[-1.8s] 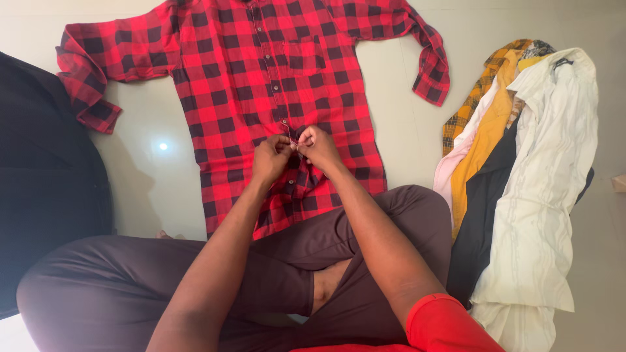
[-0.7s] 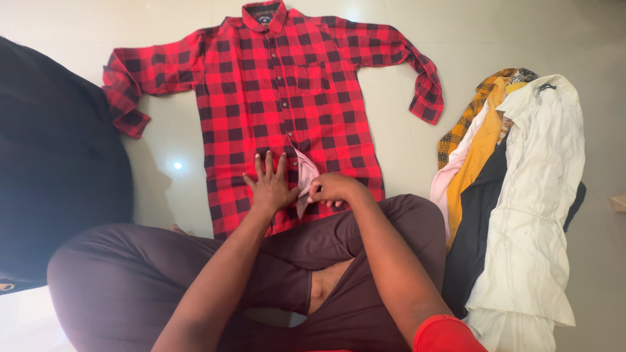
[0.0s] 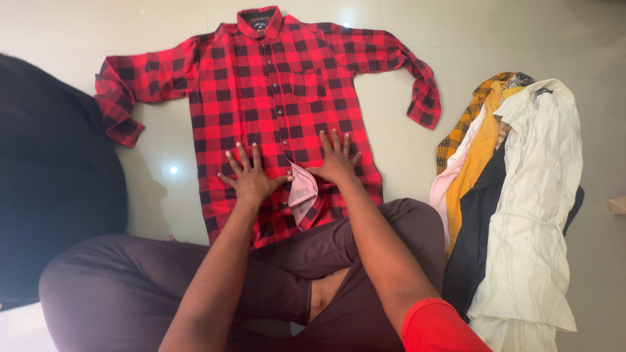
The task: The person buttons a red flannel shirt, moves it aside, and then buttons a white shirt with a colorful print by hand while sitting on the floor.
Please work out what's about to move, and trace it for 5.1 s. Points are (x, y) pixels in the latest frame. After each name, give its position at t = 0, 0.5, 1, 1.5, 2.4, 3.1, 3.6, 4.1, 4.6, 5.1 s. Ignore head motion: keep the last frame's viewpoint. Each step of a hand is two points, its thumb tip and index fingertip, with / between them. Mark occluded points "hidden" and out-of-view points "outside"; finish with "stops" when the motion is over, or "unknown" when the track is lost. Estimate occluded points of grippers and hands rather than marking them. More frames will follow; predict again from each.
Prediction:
red and black checked flannel shirt: (282, 121) (284, 126) (282, 132) (282, 137) stops
left hand: (294, 180)/(253, 144) (295, 181)/(259, 141) (294, 181)/(264, 144) (274, 150)/(272, 149) (290, 161)/(286, 154) (289, 160)/(286, 156) (288, 158)/(288, 156) stops
right hand: (305, 174)/(323, 130) (311, 156)/(318, 140) (308, 155)/(324, 128) (302, 146)/(304, 151) (286, 174)/(299, 159) (297, 161)/(297, 158) stops

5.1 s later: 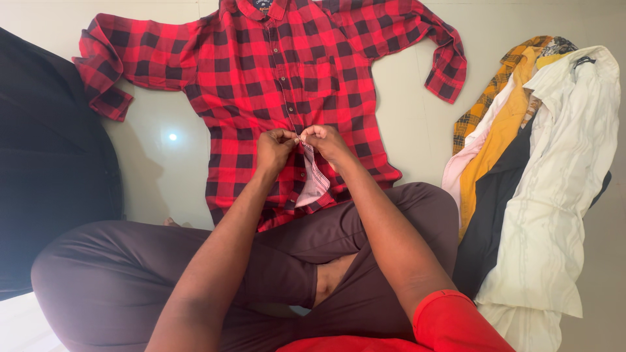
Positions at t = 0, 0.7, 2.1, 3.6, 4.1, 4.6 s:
left hand: (297, 139)/(297, 137) (295, 133)/(296, 134) (296, 133)/(297, 136) (300, 141)/(299, 136) (283, 143)/(277, 127) (295, 143)/(267, 112)
right hand: (304, 138)/(301, 137) (304, 139)/(307, 128) (302, 137)/(313, 128) (306, 139)/(311, 132) (328, 135)/(328, 129) (315, 127)/(323, 113)

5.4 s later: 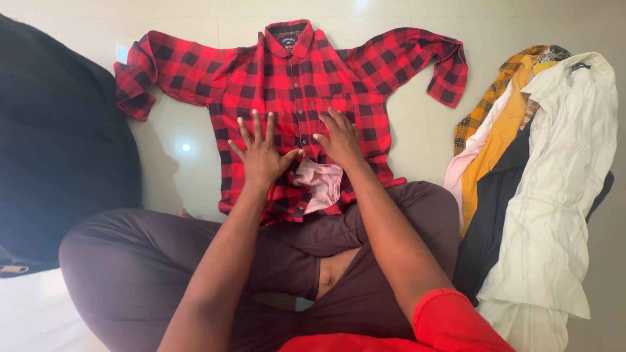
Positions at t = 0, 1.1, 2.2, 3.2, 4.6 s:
left hand: (304, 154)/(270, 112) (306, 159)/(268, 119) (299, 145)/(286, 130) (302, 143)/(302, 138) (305, 142)/(304, 140)
right hand: (314, 137)/(322, 114) (315, 146)/(328, 114) (309, 146)/(315, 142) stops

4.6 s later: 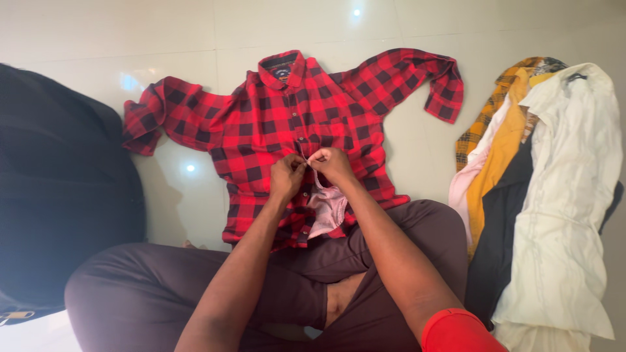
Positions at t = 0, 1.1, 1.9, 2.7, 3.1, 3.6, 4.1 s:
left hand: (303, 164)/(302, 161) (301, 162)/(302, 163) (294, 157)/(283, 148) (301, 165)/(301, 165) (292, 159)/(301, 176) (199, 130)/(202, 153) (300, 161)/(290, 167)
right hand: (310, 162)/(310, 159) (307, 165)/(305, 160) (313, 149)/(318, 145) (294, 150)/(297, 164) (295, 159)/(307, 173) (360, 126)/(376, 148) (312, 154)/(320, 148)

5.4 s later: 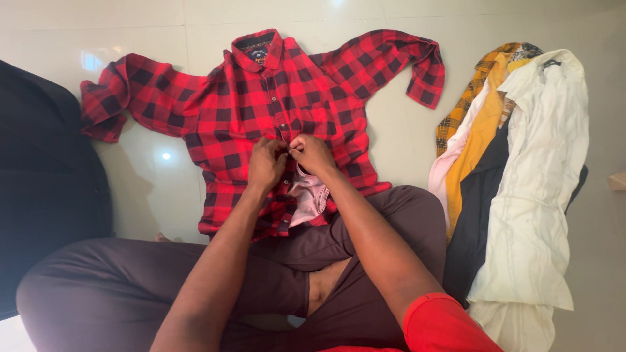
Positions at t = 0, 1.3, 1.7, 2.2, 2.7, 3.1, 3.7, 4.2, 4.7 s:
red and black checked flannel shirt: (286, 138) (288, 137) (287, 136) (286, 137) (285, 133) (285, 136) (283, 149) (284, 153) (281, 154)
left hand: (284, 154)/(283, 146) (291, 154)/(287, 145) (265, 148)/(266, 140) (270, 138)/(255, 125) (261, 157)/(235, 134) (257, 160)/(231, 138) (280, 177)/(240, 144) (285, 176)/(256, 142) (280, 157)/(274, 153)
right hand: (291, 151)/(293, 146) (293, 150)/(291, 145) (312, 141)/(312, 137) (307, 129)/(313, 124) (312, 142)/(328, 111) (315, 131)/(329, 111) (306, 170)/(330, 126) (305, 165)/(323, 131) (289, 171)/(297, 161)

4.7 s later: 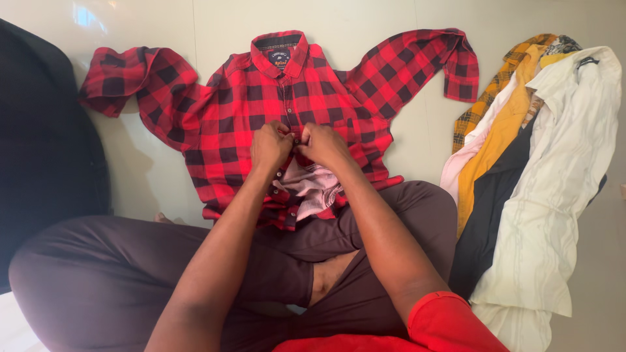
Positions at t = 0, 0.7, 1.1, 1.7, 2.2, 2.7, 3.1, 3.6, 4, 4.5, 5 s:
left hand: (291, 135)/(285, 130) (292, 137)/(290, 129) (294, 137)/(290, 132) (294, 137)/(293, 134) stops
right hand: (300, 150)/(308, 140) (303, 142)/(302, 135) (302, 136)/(303, 132) (304, 135)/(301, 135) (303, 133)/(301, 133) (303, 133)/(301, 137) (303, 133)/(301, 134) (301, 133)/(306, 126) stops

